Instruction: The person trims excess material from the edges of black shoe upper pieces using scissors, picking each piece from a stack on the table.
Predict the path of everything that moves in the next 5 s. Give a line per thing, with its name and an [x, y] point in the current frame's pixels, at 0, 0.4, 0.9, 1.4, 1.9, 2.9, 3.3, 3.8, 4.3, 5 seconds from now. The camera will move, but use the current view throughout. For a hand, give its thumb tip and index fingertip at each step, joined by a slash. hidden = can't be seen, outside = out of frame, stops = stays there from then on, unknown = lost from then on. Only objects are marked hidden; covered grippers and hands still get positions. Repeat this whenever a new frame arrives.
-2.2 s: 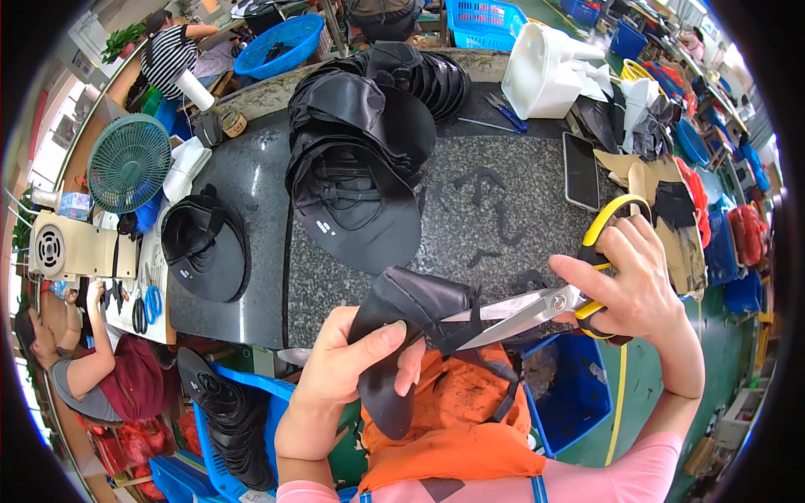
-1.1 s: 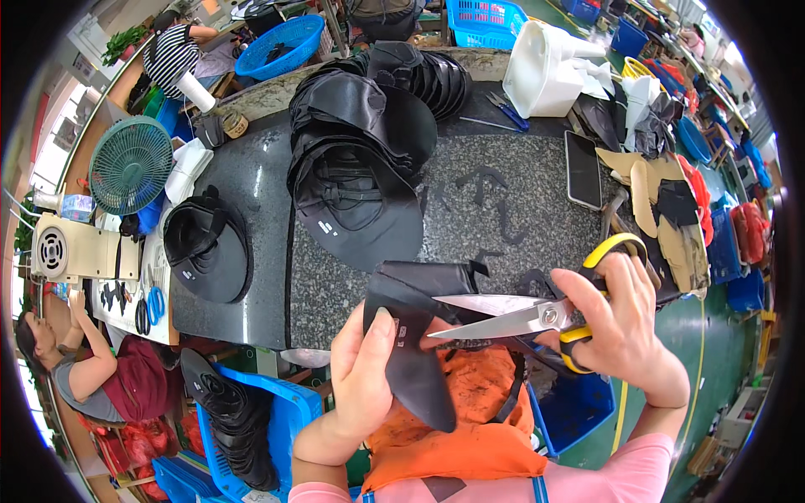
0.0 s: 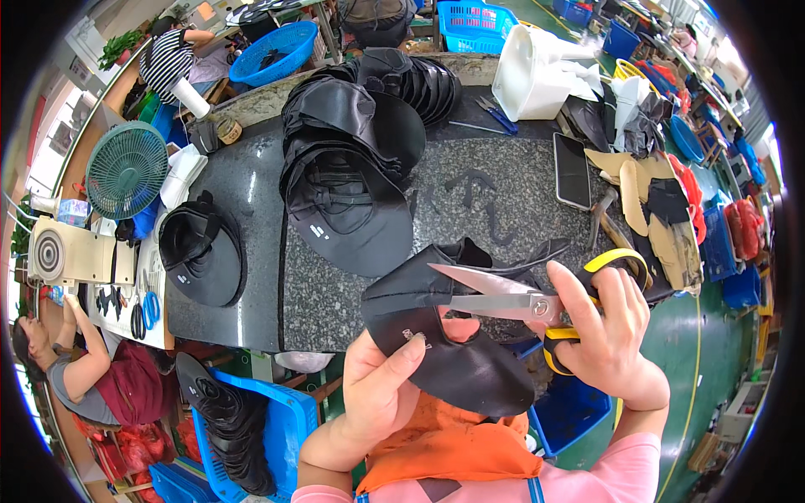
yellow-handled scissors: [542, 308] [545, 322] [553, 324] [557, 319] [550, 327] [487, 287] [406, 233] [471, 257] [486, 247] [431, 269]
black shoe upper: [434, 321] [434, 334] [432, 335] [433, 333] [447, 326] [424, 332] [350, 307] [196, 254] stops
black shoe upper: [348, 211] [348, 211] [348, 211] [348, 211] [348, 211] [348, 211] [348, 211] [348, 211] [348, 211] [391, 270]
left hand: [413, 342]/[438, 303] [404, 339]/[437, 310] [419, 348]/[448, 323] [425, 348]/[455, 327] [448, 353]/[470, 332] [384, 326]/[393, 320] [283, 322]/[271, 285] [178, 262]/[171, 255] [246, 206]/[228, 198] [351, 258]/[342, 235]
right hand: [554, 323]/[555, 264] [569, 320]/[556, 280] [572, 331]/[555, 284] [576, 332]/[559, 274] [571, 339]/[554, 284] [492, 335]/[459, 298] [414, 269]/[401, 220] [468, 286]/[470, 247] [475, 278]/[479, 239] [445, 278]/[426, 249]

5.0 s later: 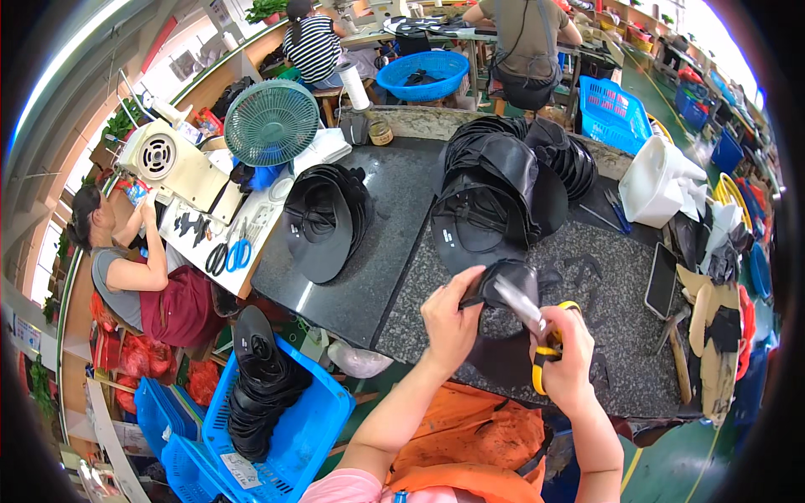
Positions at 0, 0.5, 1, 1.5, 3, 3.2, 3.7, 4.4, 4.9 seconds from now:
yellow-handled scissors: [542, 327] [575, 296] [569, 279] [604, 290] [592, 371] [581, 380] [595, 379] [586, 376] [577, 393]
black shoe upper: [503, 317] [497, 345] [500, 367] [512, 353] [492, 369] [495, 370] [503, 378] [511, 400] [519, 409]
left hand: [476, 294]/[478, 272] [476, 300]/[475, 293] [468, 309]/[481, 329] [464, 262]/[473, 265] [500, 387]/[518, 366] [502, 391]/[516, 374] [509, 400]/[523, 383] [526, 368]/[544, 346] [528, 359]/[535, 355]
right hand: [546, 339]/[547, 310] [546, 319]/[556, 287] [533, 320]/[540, 279] [555, 338]/[563, 291] [588, 386]/[601, 345] [588, 387]/[594, 352] [602, 385]/[602, 350] [580, 400]/[590, 363] [566, 425]/[568, 388]

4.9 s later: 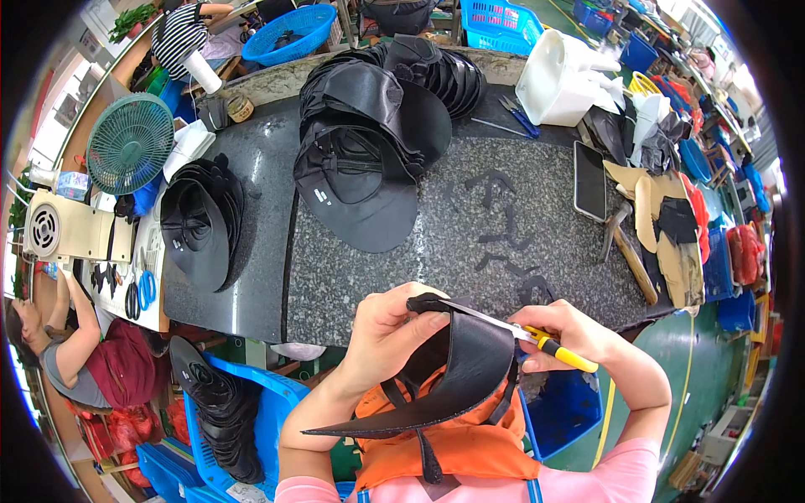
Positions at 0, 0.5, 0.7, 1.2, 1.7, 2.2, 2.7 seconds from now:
yellow-handled scissors: [519, 332] [524, 336] [537, 338] [542, 335] [534, 297] [537, 307] [540, 306]
black shoe upper: [453, 371] [457, 388] [452, 396] [429, 401] [437, 349] [447, 380] [449, 374]
left hand: [442, 316]/[449, 309] [454, 327]/[460, 316] [448, 332]/[456, 316] [436, 349]/[433, 329] [414, 305]/[428, 265] [424, 299]/[423, 294] [422, 301]/[417, 297]
right hand: [518, 373]/[507, 329] [528, 380]/[515, 336] [539, 382]/[525, 340] [551, 380]/[538, 335] [541, 335]/[539, 301] [553, 346]/[546, 304] [556, 349]/[557, 303]

